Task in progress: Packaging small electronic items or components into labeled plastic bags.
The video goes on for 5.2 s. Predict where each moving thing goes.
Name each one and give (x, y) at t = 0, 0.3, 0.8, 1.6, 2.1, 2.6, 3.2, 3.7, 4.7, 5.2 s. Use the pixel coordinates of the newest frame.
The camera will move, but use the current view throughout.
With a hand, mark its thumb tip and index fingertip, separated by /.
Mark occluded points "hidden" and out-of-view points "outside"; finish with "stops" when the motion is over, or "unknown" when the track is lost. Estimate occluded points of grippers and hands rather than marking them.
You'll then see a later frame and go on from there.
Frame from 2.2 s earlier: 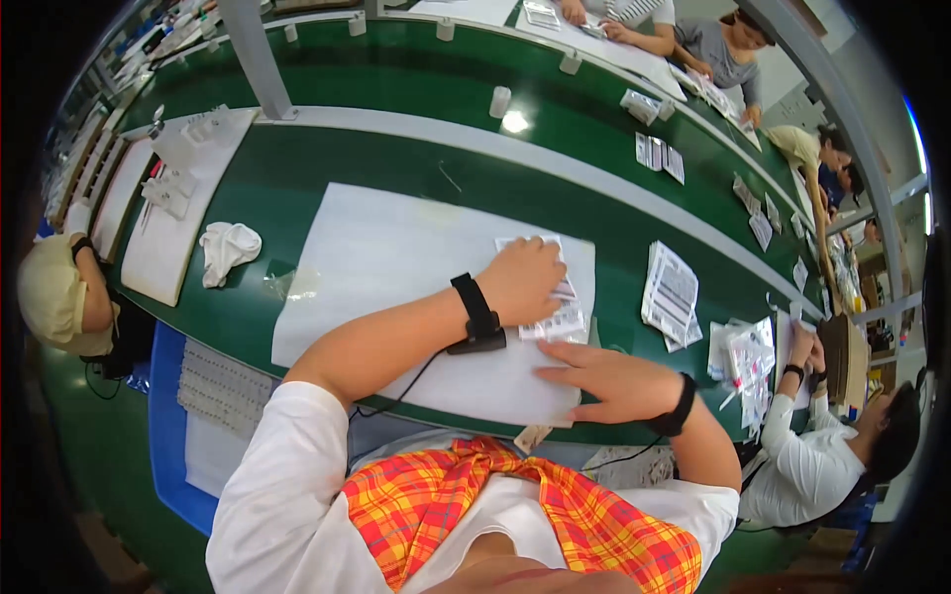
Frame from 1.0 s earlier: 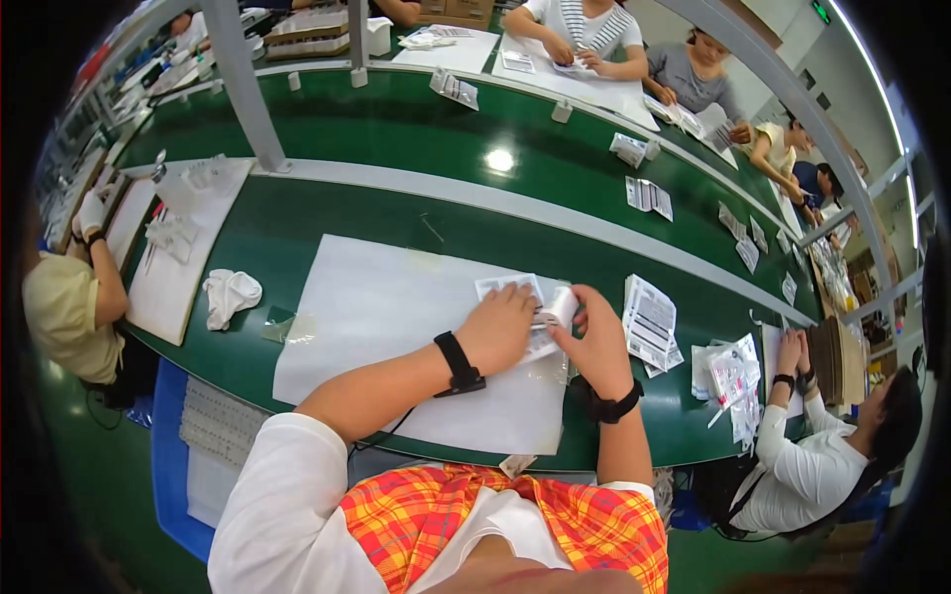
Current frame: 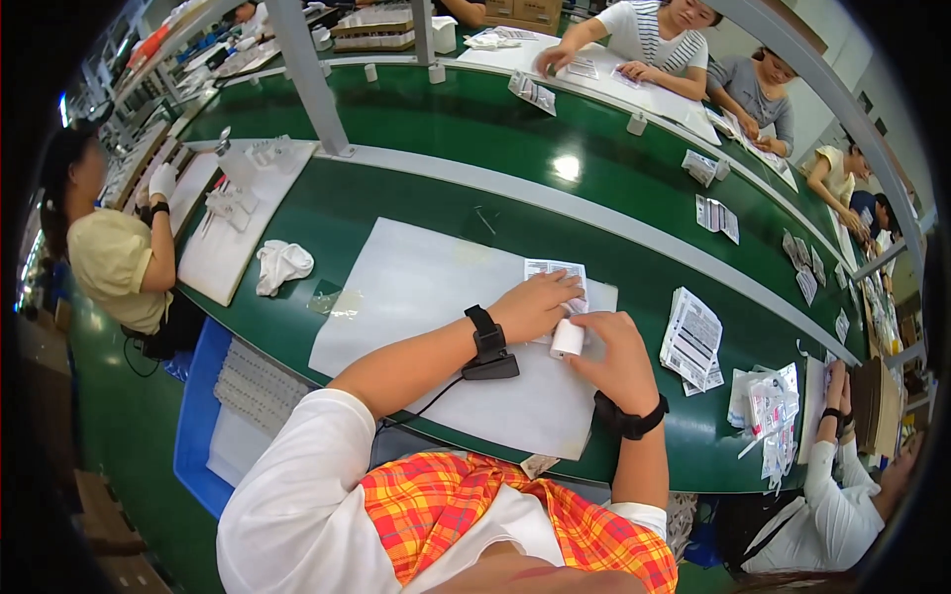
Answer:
small white plastic device: (568, 339) (574, 313) hidden hidden hidden hidden hidden hidden hidden hidden
printed plastic bag: (557, 296) (560, 294) (590, 306) (620, 272) (582, 298) (587, 298) (586, 311) (588, 313) (689, 194) (714, 237)
left hand: (565, 310)/(577, 294) (571, 317)/(579, 294) (565, 315)/(587, 279) (577, 276)/(583, 273) (568, 328)/(585, 321) (572, 328)/(589, 320) (565, 332)/(572, 319) (557, 331)/(562, 317) (552, 306)/(543, 305) (552, 299)/(545, 300)
right hand: (572, 355)/(584, 322) (571, 332)/(588, 305) (606, 312)/(606, 300) (629, 301)/(617, 302) (577, 345)/(575, 337) (581, 345)/(581, 341) (692, 539)/(694, 538) (621, 332)/(636, 321) (682, 280)/(686, 271) (681, 340)/(687, 338)

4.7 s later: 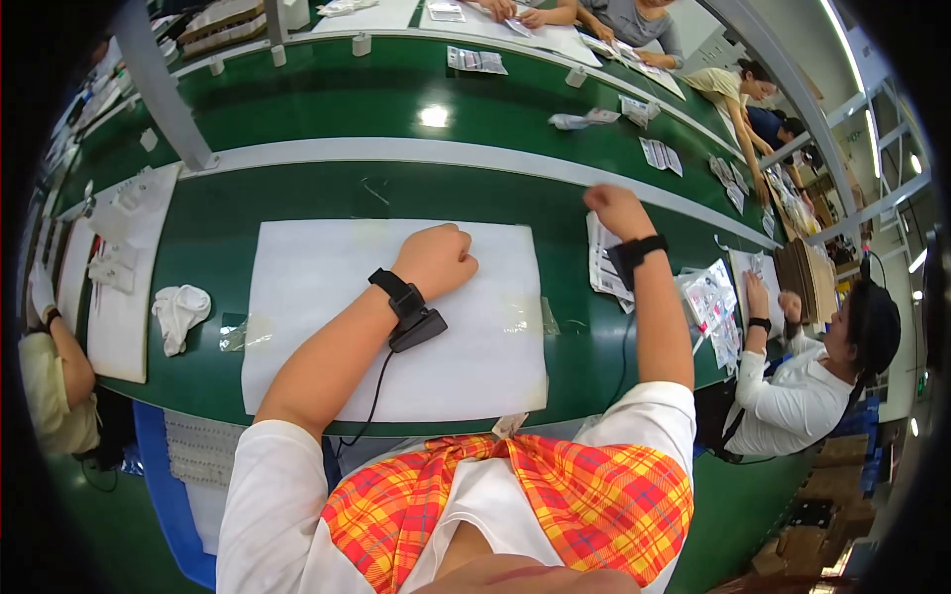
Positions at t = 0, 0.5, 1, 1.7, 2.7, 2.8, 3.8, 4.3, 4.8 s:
printed plastic bag: (582, 119) (677, 195) stops
printed plastic bag: (606, 255) (612, 258) (478, 277) (484, 275) stops
left hand: (464, 261)/(454, 262) (463, 254)/(454, 257) (459, 237)/(475, 234) (473, 296)/(487, 251) (479, 283)/(492, 249) stops
right hand: (588, 203)/(590, 193) (602, 261)/(607, 258) (464, 296)/(468, 277) (508, 366)/(500, 339) (489, 334)/(490, 328) stops

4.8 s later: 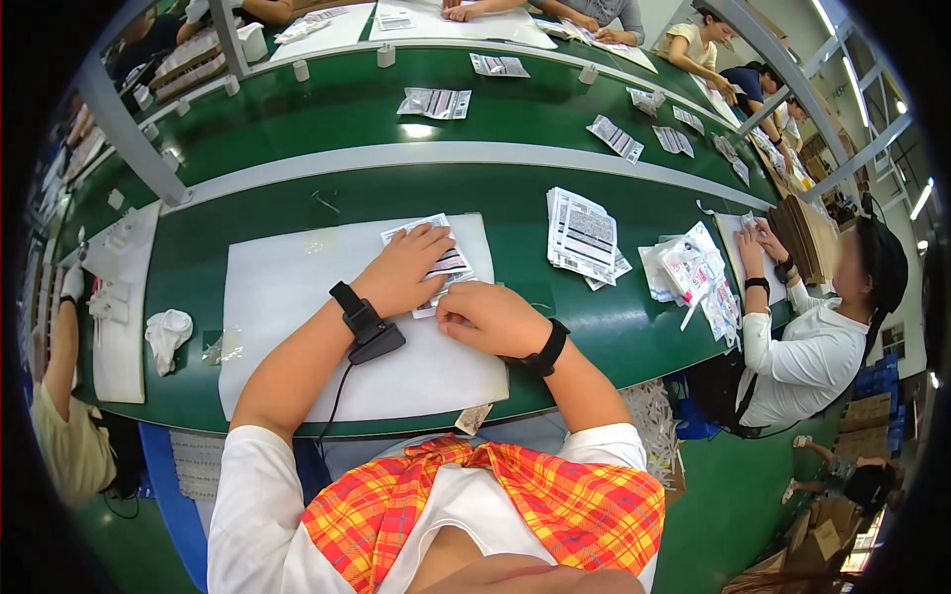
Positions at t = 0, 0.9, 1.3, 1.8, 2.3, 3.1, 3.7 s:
right hand: (449, 327)/(449, 321) outside (308, 574)/(285, 557) (410, 558)/(367, 540) (397, 567)/(354, 567) (405, 497)/(345, 507) (464, 313)/(471, 308)

